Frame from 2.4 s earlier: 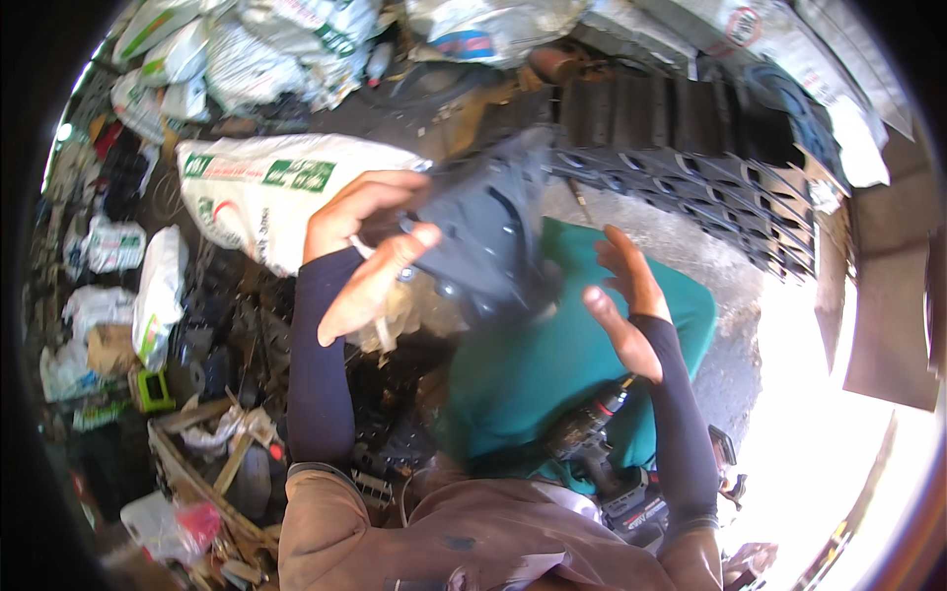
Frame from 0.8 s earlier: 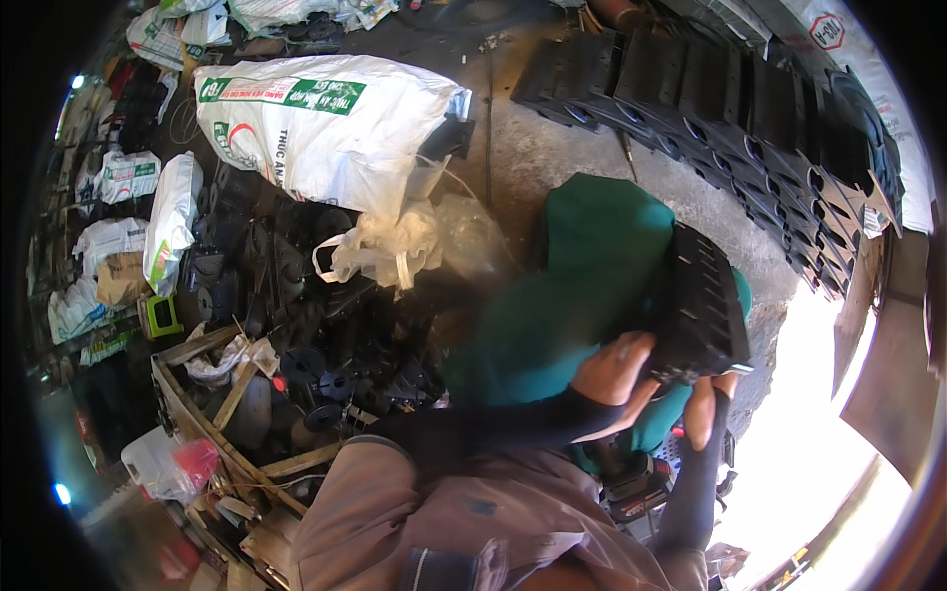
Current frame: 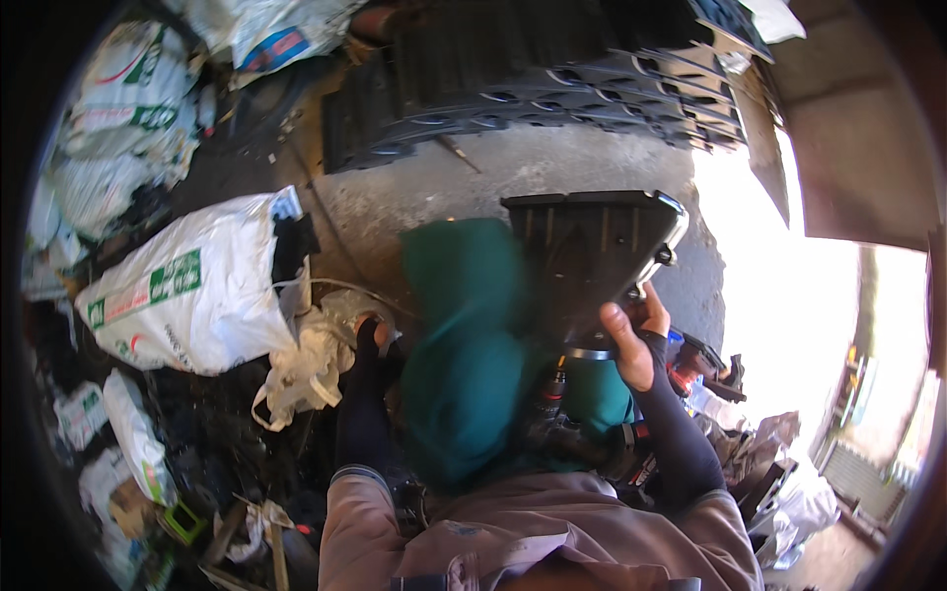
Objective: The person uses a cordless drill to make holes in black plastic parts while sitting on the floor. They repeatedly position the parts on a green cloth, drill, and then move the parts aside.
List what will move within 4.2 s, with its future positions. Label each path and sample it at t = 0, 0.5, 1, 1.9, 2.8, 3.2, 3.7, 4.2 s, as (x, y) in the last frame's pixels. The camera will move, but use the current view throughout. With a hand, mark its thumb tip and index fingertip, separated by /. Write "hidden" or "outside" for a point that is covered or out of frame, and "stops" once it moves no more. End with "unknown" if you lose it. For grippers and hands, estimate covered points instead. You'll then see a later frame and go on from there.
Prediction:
black plastic horn-shaped part: (589, 266) (587, 280) (599, 275) (583, 277) (533, 310) (520, 308) (526, 304) (498, 315)
cordless drill: (570, 436) (570, 436) (570, 436) (570, 436) (570, 436) (558, 449) (574, 447) (716, 421)
left hand: (382, 335)/(384, 335) (391, 323)/(392, 324) (384, 342)/(381, 344) (363, 320)/(369, 317) (347, 320)/(367, 314) (483, 291)/(495, 296) (474, 286)/(485, 293) (460, 329)/(474, 311)
right hand: (606, 303)/(615, 274) (607, 338)/(623, 291) (614, 336)/(635, 293) (584, 335)/(603, 285) (561, 387)/(604, 335) (540, 443)/(544, 411) (584, 464)/(578, 417) (711, 454)/(707, 414)

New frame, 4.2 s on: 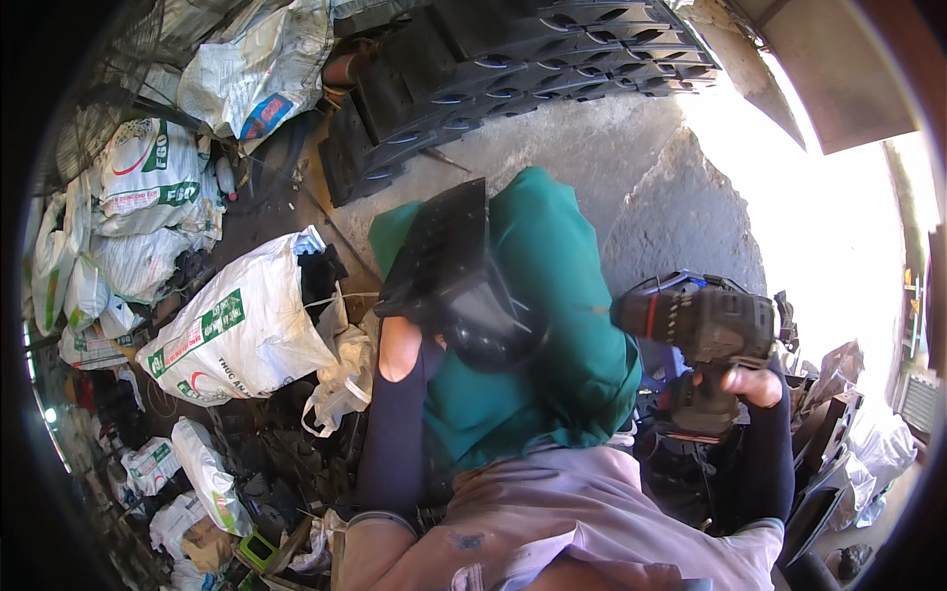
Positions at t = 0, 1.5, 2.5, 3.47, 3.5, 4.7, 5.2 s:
black plastic horn-shaped part: (462, 278) (436, 257) (442, 259) (476, 263) (477, 261) stops
cordless drill: (707, 340) (608, 258) (624, 243) (640, 250) stops
left hand: (428, 296)/(440, 278) (407, 297)/(413, 277) (427, 298)/(428, 274) (460, 286)/(472, 274) (459, 287)/(471, 273) (478, 276)/(486, 263) (479, 277)/(484, 260)
right hand: (712, 382)/(693, 334) (598, 304)/(576, 286) (622, 288)/(600, 274) (649, 283)/(617, 261) (650, 282)/(617, 261) (647, 276)/(611, 257) (644, 284)/(608, 246)

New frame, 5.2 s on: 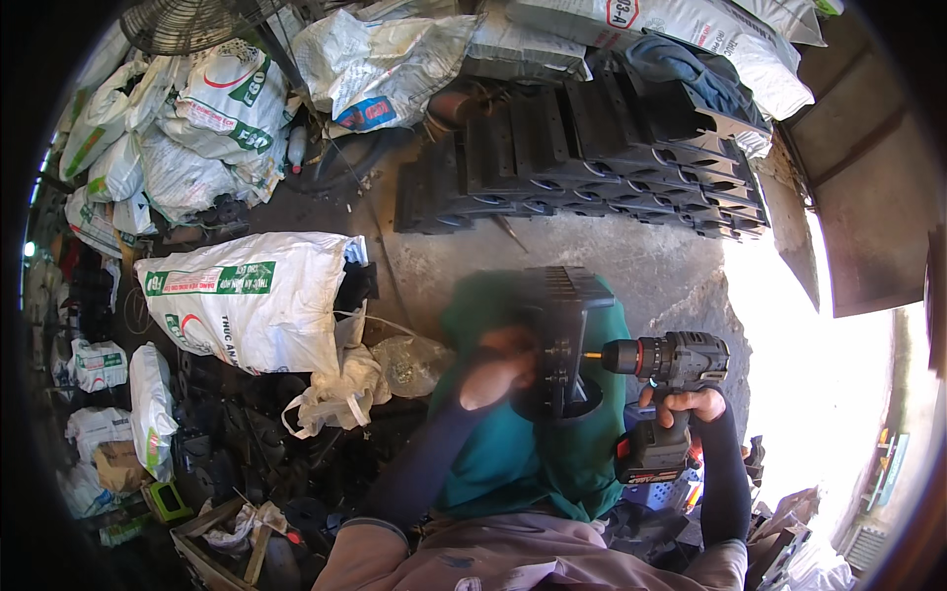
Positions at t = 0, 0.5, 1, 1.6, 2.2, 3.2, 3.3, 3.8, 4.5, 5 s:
black plastic horn-shaped part: (556, 343) (548, 343) (537, 343) (521, 340) (526, 337) (591, 346) (591, 346) (499, 339) (521, 337) (522, 338)
cordless drill: (673, 375) (670, 380) (667, 386) (658, 390) (692, 401) (670, 454) (685, 429) (663, 372) stops
left hand: (536, 358)/(543, 344) (515, 346)/(527, 350) (511, 363)/(518, 355) (496, 371)/(504, 356) (448, 348)/(457, 359) (612, 420)/(629, 390) (512, 367)/(510, 365) (413, 362)/(421, 345) (475, 347)/(489, 336) (485, 348)/(505, 330)
right hand: (671, 404)/(649, 366) (663, 410)/(645, 375) (657, 418)/(638, 385) (646, 429)/(639, 420) (664, 411)/(660, 386) (655, 455)/(660, 421) (663, 445)/(661, 420) (651, 403)/(638, 389) (649, 402)/(632, 383) (650, 402)/(632, 383)

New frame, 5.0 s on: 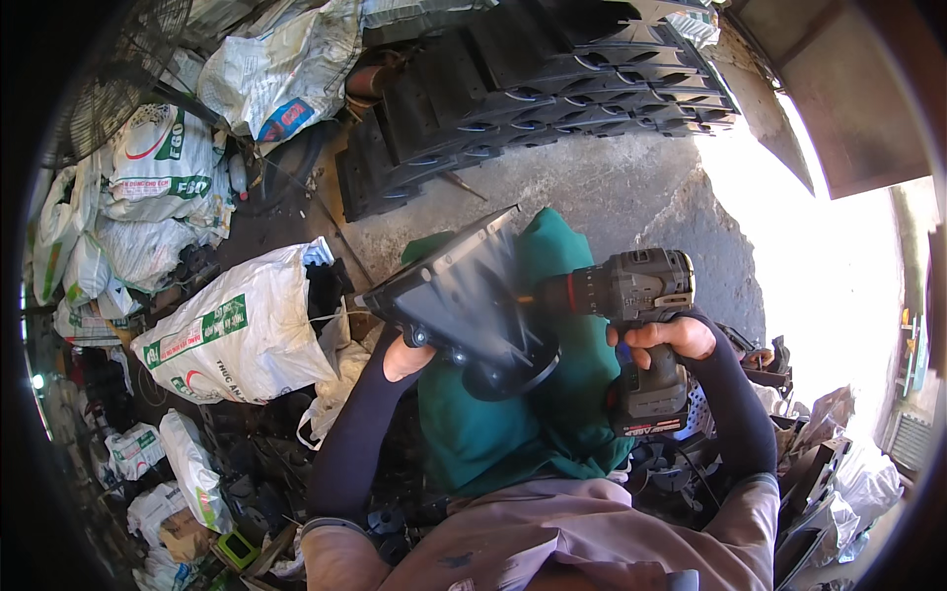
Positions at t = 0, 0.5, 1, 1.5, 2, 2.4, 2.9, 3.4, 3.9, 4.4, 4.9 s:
cordless drill: (639, 303) (640, 302) (642, 302) (643, 300) (645, 296) (643, 298) (644, 297) (645, 296) (646, 297) (655, 302) (671, 309)
left hand: (439, 322)/(456, 297) (441, 326)/(455, 302) (454, 317)/(465, 291) (474, 312)/(479, 283) (477, 320)/(476, 290) (482, 323)/(481, 291) (481, 325)/(485, 297) (461, 332)/(468, 309) (468, 343)/(466, 320) (452, 332)/(461, 318) (405, 349)/(413, 340)
right hand: (635, 340)/(611, 321) (633, 346)/(615, 334) (634, 337)/(617, 323) (640, 333)/(621, 317) (641, 336)/(626, 328) (638, 336)/(623, 328) (638, 336)/(620, 324) (641, 338)/(620, 318) (644, 336)/(631, 329) (648, 338)/(634, 315) (666, 343)/(649, 327)

